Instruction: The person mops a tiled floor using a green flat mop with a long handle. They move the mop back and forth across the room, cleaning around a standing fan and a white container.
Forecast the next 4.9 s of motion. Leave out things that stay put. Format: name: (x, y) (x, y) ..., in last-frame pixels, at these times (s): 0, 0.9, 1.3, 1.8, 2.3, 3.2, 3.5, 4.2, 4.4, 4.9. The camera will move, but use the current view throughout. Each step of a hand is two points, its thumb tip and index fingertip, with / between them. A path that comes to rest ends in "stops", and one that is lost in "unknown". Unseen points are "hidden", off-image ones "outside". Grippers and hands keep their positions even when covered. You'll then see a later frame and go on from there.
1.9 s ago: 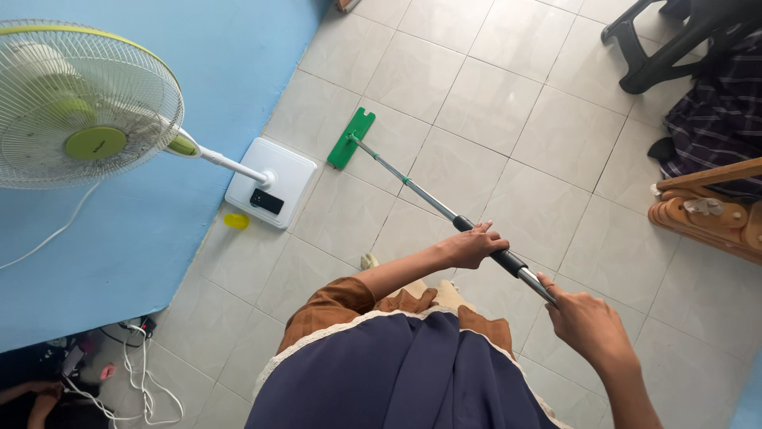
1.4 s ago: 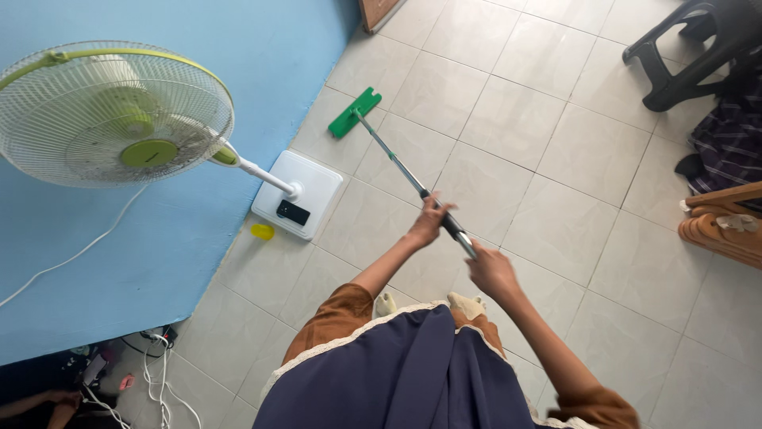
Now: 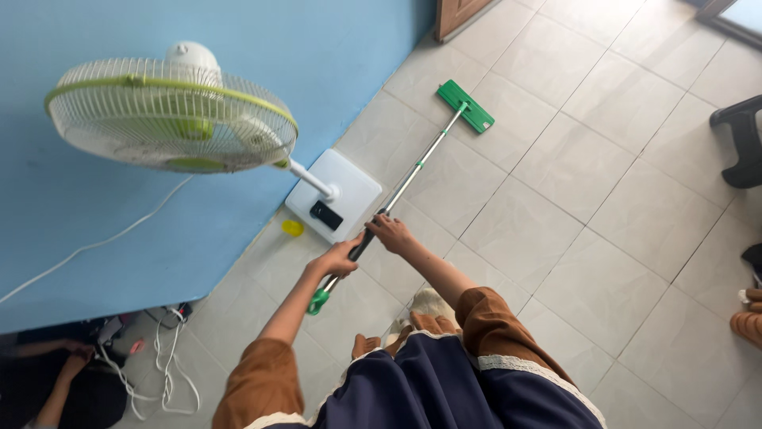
green flat mop with long handle: (401, 189) (331, 256) (346, 250) (432, 178) (353, 251) (459, 191) (422, 216) (392, 255) (436, 238) (477, 227)
left hand: (353, 266)/(362, 230) (208, 366)/(221, 320) (243, 351)/(255, 315) (377, 243)/(383, 215) (239, 336)/(263, 296) (394, 252)/(408, 227) (337, 275)/(359, 249) (283, 317)/(312, 287) (350, 291)/(371, 265) (398, 277)/(420, 253)
right hand: (379, 235)/(365, 221) (259, 331)/(256, 307) (286, 322)/(282, 304) (397, 221)/(394, 206) (289, 302)/(297, 294) (415, 230)/(415, 218) (365, 254)/(367, 249) (322, 291)/(326, 290) (380, 267)/(382, 259) (423, 258)/(422, 248)

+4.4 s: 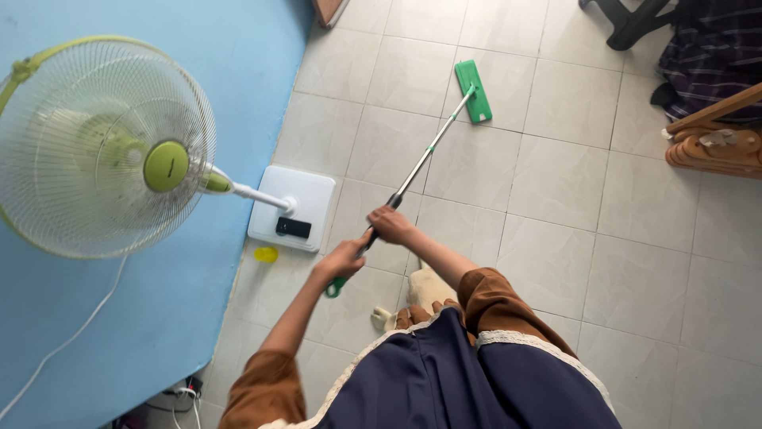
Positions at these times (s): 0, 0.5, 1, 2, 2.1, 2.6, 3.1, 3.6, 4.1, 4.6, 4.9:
green flat mop with long handle: (412, 175) (442, 149) (374, 225) (490, 163) (475, 171) (414, 222) (517, 172) (510, 174) (412, 213) (501, 186) (545, 170)
left hand: (360, 258)/(367, 227) (396, 225)/(405, 196) (276, 315)/(301, 278) (427, 230)/(439, 206) (405, 235)/(420, 210) (323, 294)/(342, 265) (446, 229)/(461, 205) (428, 226)/(440, 215) (292, 260)/(320, 234) (409, 221)/(433, 201) (459, 206)/(480, 187)
right hand: (376, 229)/(374, 221) (409, 202)/(404, 195) (304, 288)/(311, 286) (444, 208)/(442, 197) (423, 215)/(421, 204) (346, 276)/(350, 272) (460, 214)/(460, 199) (444, 215)/(443, 204) (327, 248)/(332, 245) (435, 206)/(436, 198) (486, 192)/(488, 184)

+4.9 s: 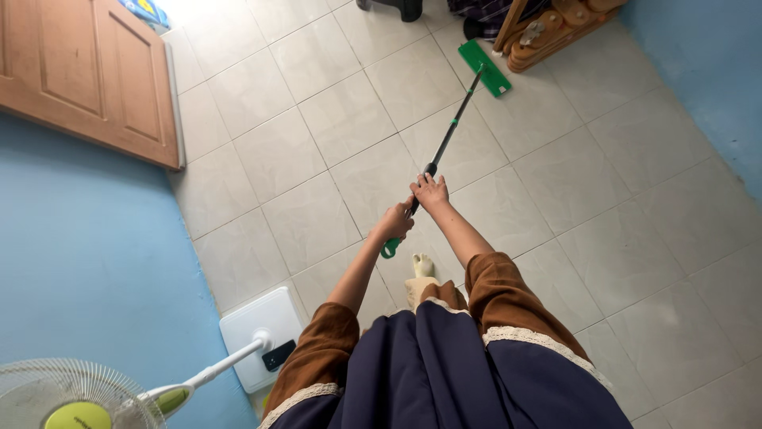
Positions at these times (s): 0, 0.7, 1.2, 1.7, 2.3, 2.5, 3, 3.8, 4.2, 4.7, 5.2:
green flat mop with long handle: (443, 144) (356, 247) (411, 201) (417, 198) (434, 215) (438, 200) (447, 195) (397, 198) (443, 172) (445, 174) (432, 164)
left hand: (408, 223)/(410, 196) (266, 348)/(284, 312) (335, 280)/(349, 249) (313, 283)/(336, 246) (316, 279)/(308, 281) (322, 232)/(299, 234) (299, 216)/(296, 242) (274, 317)/(244, 311) (351, 281)/(330, 286) (361, 298)/(338, 300) (315, 259)/(299, 259)
right hand: (418, 193)/(414, 186) (307, 313)/(308, 309) (363, 246)/(358, 237) (352, 238)/(352, 230) (368, 217)/(373, 210) (381, 184)/(390, 180) (407, 182)/(410, 183) (364, 181)/(377, 195) (395, 179)/(406, 183) (395, 192)/(407, 196) (378, 178)/(388, 182)

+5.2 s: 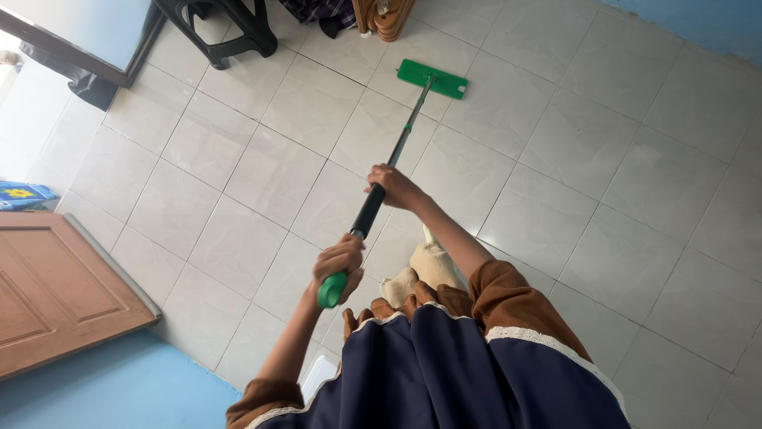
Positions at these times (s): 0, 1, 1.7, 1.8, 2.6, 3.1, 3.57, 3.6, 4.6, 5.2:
green flat mop with long handle: (398, 148) (399, 131) (413, 73) (422, 55) (388, 91) (405, 43) (425, 21) (424, 22) (423, 15) (413, 60)
left hand: (360, 268)/(348, 274) (365, 236)/(353, 241) (398, 155)/(390, 157) (409, 134)/(402, 136) (348, 193)/(341, 195) (381, 127)/(373, 131) (404, 96)/(398, 100) (405, 102)/(400, 106) (396, 92)/(392, 96) (390, 154)/(383, 156)
right hand: (366, 192)/(375, 189) (365, 186)/(374, 180) (398, 136)/(390, 113) (409, 115)/(401, 92) (366, 164)/(359, 151) (391, 107)/(385, 99) (407, 79)/(404, 71) (408, 82)/(404, 75) (403, 75)/(399, 72) (388, 125)/(394, 119)

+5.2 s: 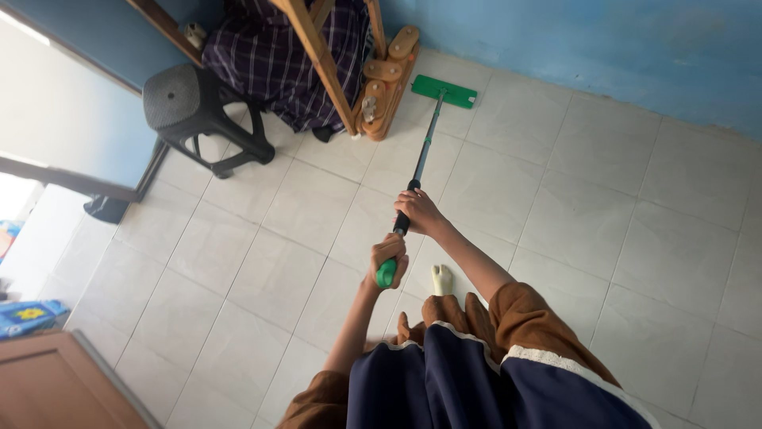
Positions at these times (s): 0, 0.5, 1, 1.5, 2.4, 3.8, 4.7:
green flat mop with long handle: (420, 166) (395, 220) (418, 140) (419, 181) (463, 202) (441, 277) (496, 168)
left hand: (403, 257)/(397, 260) (344, 328)/(333, 331) (402, 213)/(397, 218) (392, 270)/(383, 274) (435, 284)/(423, 291) (367, 399)/(365, 413) (483, 231)/(481, 235)
right hand: (396, 219)/(402, 214) (352, 276)/(361, 277) (395, 185)/(400, 183) (386, 229)/(395, 225) (421, 245)/(429, 244) (391, 331)/(396, 328) (472, 209)/(468, 198)

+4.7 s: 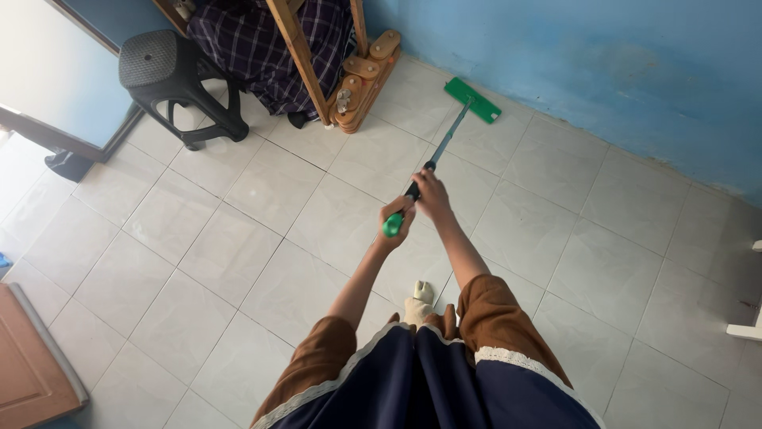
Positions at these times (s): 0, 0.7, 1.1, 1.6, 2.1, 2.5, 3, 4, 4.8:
green flat mop with long handle: (438, 151) (391, 225) (434, 155) (394, 203) (340, 262) (376, 198) (453, 153) (506, 147) (601, 224)
left hand: (412, 208)/(410, 211) (338, 319)/(330, 325) (406, 213)/(401, 219) (341, 281)/(333, 286) (255, 381)/(241, 391) (335, 276)/(330, 283) (469, 196)/(465, 195) (516, 245)/(519, 220) (666, 266)/(658, 250)
right hand: (418, 192)/(415, 180) (345, 274)/(354, 273) (412, 210)/(411, 184) (352, 250)/(356, 246) (277, 323)/(296, 320) (342, 243)/(348, 242) (457, 192)/(448, 181) (545, 188)/(542, 205) outside

